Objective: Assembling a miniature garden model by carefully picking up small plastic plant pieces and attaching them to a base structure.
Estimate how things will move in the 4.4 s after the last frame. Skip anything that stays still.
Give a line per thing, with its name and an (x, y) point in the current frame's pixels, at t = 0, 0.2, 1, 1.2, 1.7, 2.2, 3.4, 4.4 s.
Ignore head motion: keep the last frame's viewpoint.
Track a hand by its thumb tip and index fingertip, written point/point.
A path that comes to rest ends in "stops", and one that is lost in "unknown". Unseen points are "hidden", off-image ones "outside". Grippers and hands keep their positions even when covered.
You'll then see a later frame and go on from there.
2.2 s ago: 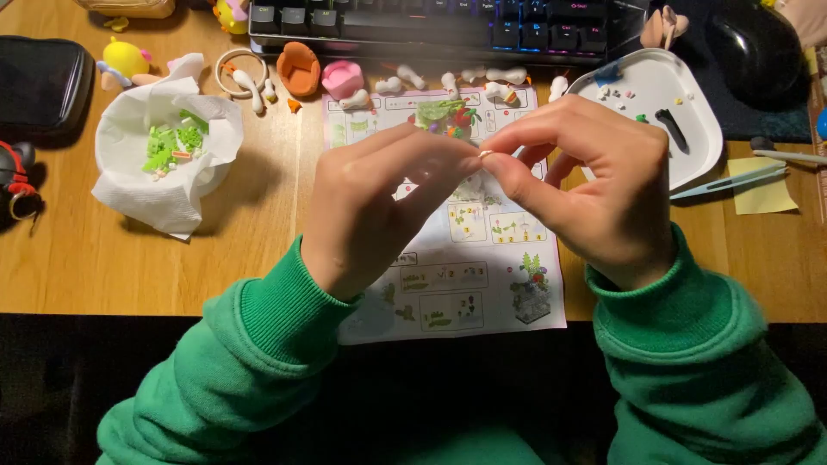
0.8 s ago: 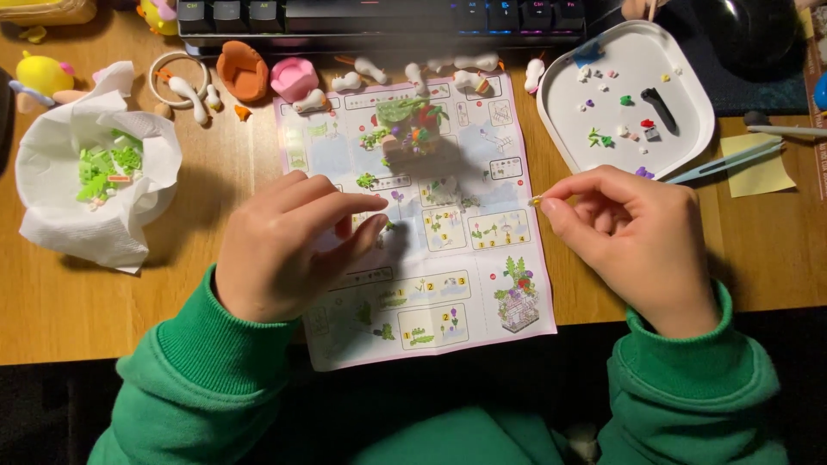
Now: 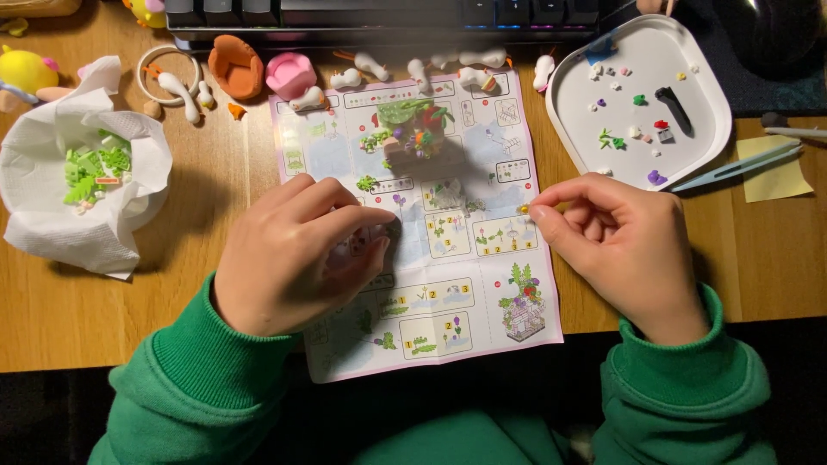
small white daisy piece: hidden hidden (388, 210) (341, 178) (348, 186) (362, 188) (401, 211) (393, 208)
tiny light green stem piece: (523, 209) (522, 210) (417, 233) (385, 239) (454, 201) (523, 163) (495, 171) (566, 156)
left hand: (378, 236)/(386, 220) (382, 238)/(385, 223) (386, 229)/(398, 217) (343, 195)/(353, 182) (353, 199)/(356, 199) (366, 201)/(368, 198) (386, 220)/(393, 221) (386, 216)/(387, 217)
right hand: (537, 214)/(537, 211) (538, 212)/(537, 212) (414, 228)/(407, 210) (419, 227)/(414, 219) (415, 233)/(417, 227) (523, 169)/(535, 160) (502, 177)/(509, 173) (581, 142)/(593, 151)

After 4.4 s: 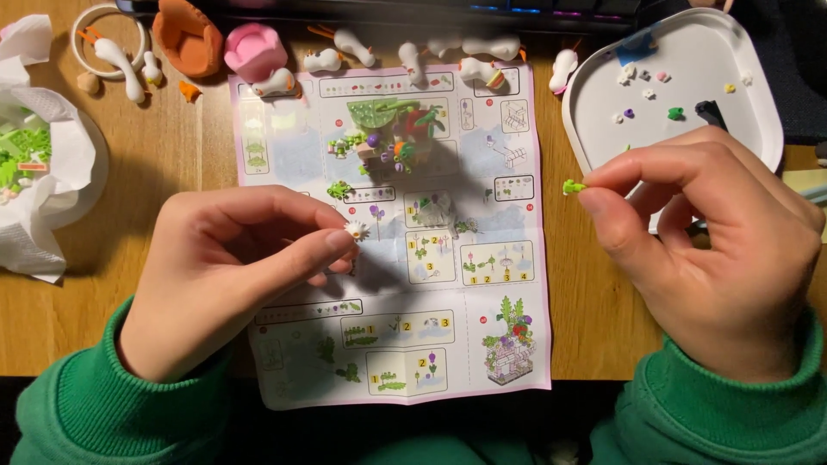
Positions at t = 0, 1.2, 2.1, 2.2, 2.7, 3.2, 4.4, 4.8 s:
small white daisy piece: (355, 231) (383, 246) (373, 263) (374, 263) (374, 267) (386, 251) hidden hidden
tiny light green stem piece: (572, 187) (515, 205) (402, 253) (401, 254) (398, 254) (411, 236) hidden hidden
left hand: (345, 242)/(348, 241) (371, 257)/(374, 262) (359, 272)/(377, 281) (360, 272)/(377, 280) (364, 272)/(374, 289) (377, 258)/(382, 273) (404, 219)/(414, 249) (396, 227)/(411, 247)
right hand: (592, 172)/(606, 183) (533, 203)/(546, 207) (424, 253)/(426, 244) (424, 253)/(426, 248) (417, 254)/(423, 248) (430, 237)/(438, 228) (428, 223)/(434, 209) (414, 231)/(412, 217)

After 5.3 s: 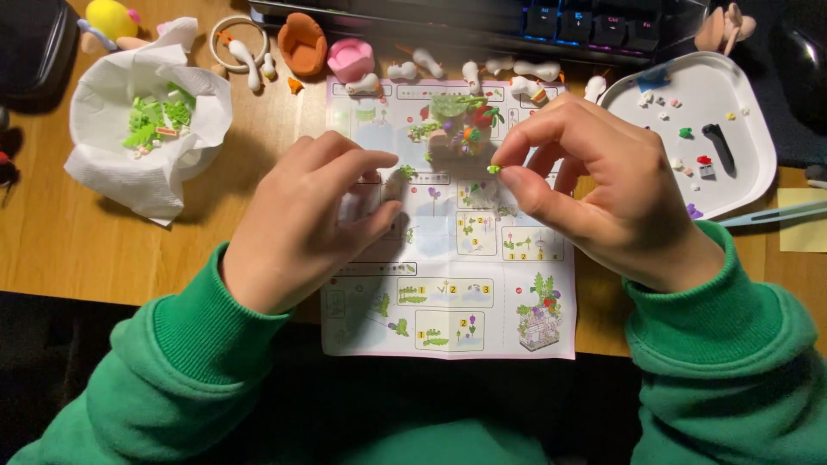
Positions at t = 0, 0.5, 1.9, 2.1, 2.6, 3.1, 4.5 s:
small white daisy piece: hidden hidden (482, 178) hidden hidden hidden (521, 142)
tiny light green stem piece: (494, 169) (502, 165) (505, 163) (493, 179) (511, 149) (494, 168) (530, 146)
left hand: (390, 208)/(393, 168) (374, 181)/(375, 186) (471, 188)/(491, 156) (472, 182)/(485, 173) (433, 201)/(449, 181) (429, 238)/(433, 218) (518, 166)/(523, 132)
right hand: (507, 175)/(507, 166) (515, 169)/(516, 167) (520, 169)/(515, 161) (504, 181)/(500, 175) (525, 155)/(525, 147) (509, 172)/(508, 169) (541, 154)/(557, 141)

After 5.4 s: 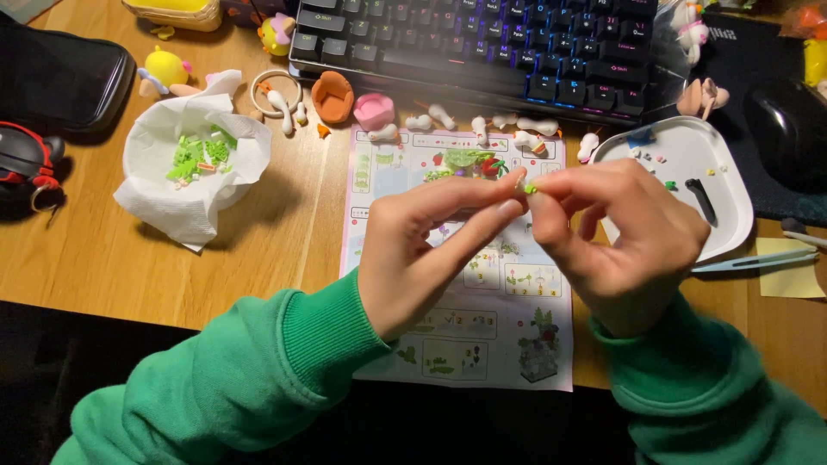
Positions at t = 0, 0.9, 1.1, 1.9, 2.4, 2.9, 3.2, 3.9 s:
small white daisy piece: (521, 186) (519, 220) (516, 233) (495, 282) (504, 268) (519, 205) (510, 201) (507, 203)
tiny light green stem piece: (530, 189) (527, 215) (524, 228) (503, 281) (509, 267) (531, 206) (522, 205) (518, 207)
left hand: (513, 218)/(523, 182) (518, 239)/(513, 224) (511, 250)/(511, 231) (486, 294)/(490, 274) (498, 284)/(495, 264) (509, 228)/(524, 189) (501, 219)/(517, 197) (503, 227)/(515, 202)
right hand: (535, 194)/(537, 193) (535, 218)/(534, 218) (530, 232)/(532, 230) (511, 290)/(505, 273) (513, 272)/(514, 273) (535, 214)/(546, 205) (528, 208)/(534, 208) (526, 210)/(529, 212)

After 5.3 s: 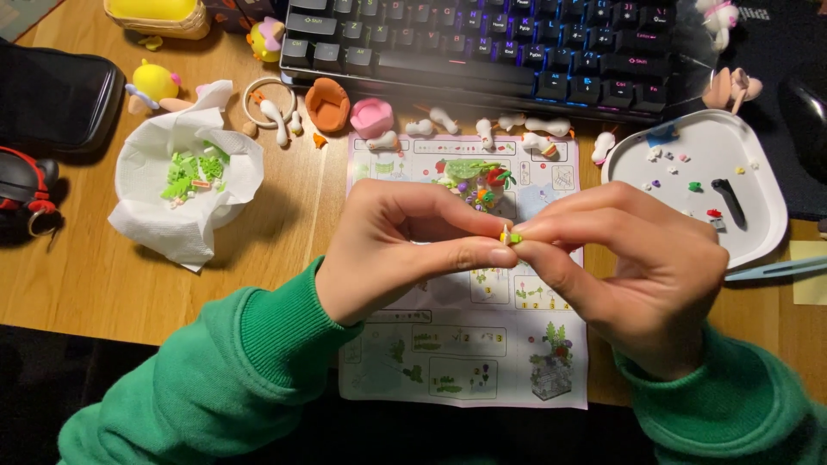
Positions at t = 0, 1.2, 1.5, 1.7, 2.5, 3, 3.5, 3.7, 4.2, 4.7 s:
small white daisy piece: (504, 235) hidden hidden hidden (403, 146) (419, 171) (384, 163) hidden hidden hidden
tiny light green stem piece: (516, 238) (506, 227) (508, 234) (510, 238) (403, 153) (415, 170) (384, 163) (362, 149) hidden hidden
tiny green leafy sprig piece: hidden hidden hidden hidden (424, 221) (424, 221) (424, 221) (424, 221) (424, 221) (457, 209)
left hand: (502, 267)/(502, 237) (494, 228)/(505, 239) (504, 246)/(512, 240) (505, 250)/(515, 247) (392, 160)/(404, 155) (405, 172)/(415, 187) (379, 173)/(382, 160) (358, 153)/(352, 156) (338, 129)/(351, 125) (338, 148)/(338, 158)
right hand: (521, 246)/(529, 237) (518, 238)/(517, 218) (513, 241)/(515, 229) (515, 246)/(519, 234) (572, 195)/(571, 197) (564, 206)/(561, 209) (525, 247)/(519, 229) (510, 248)/(508, 238) (478, 254)/(453, 234) (462, 231)/(424, 223)

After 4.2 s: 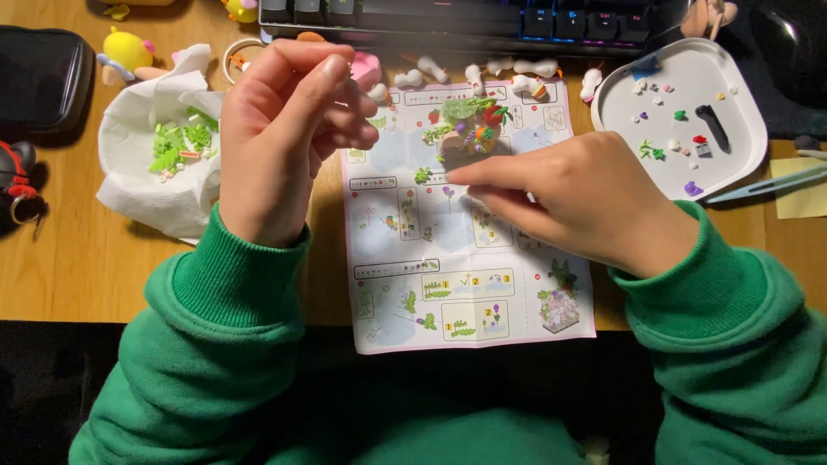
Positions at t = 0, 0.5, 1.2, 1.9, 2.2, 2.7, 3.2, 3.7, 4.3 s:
tiny green leafy sprig piece: (421, 176) (455, 155) (523, 113) (532, 171) (538, 161) (532, 158) (526, 167) (585, 112) (574, 118)
left hand: (336, 65)/(347, 65) (340, 81)/(339, 97) (348, 84)/(348, 92) (375, 83)/(379, 89) (370, 87)/(369, 92) (386, 92)/(392, 90) (389, 99)/(393, 94) (391, 99)/(403, 89) (400, 112)/(404, 90)
right hand: (482, 196)/(455, 179) (461, 180)/(422, 176) (522, 119)/(539, 117) (540, 174)/(533, 163) (547, 163)/(540, 157) (541, 167)/(538, 154) (528, 176)/(531, 166) (579, 118)/(602, 115) (569, 123)/(583, 106)

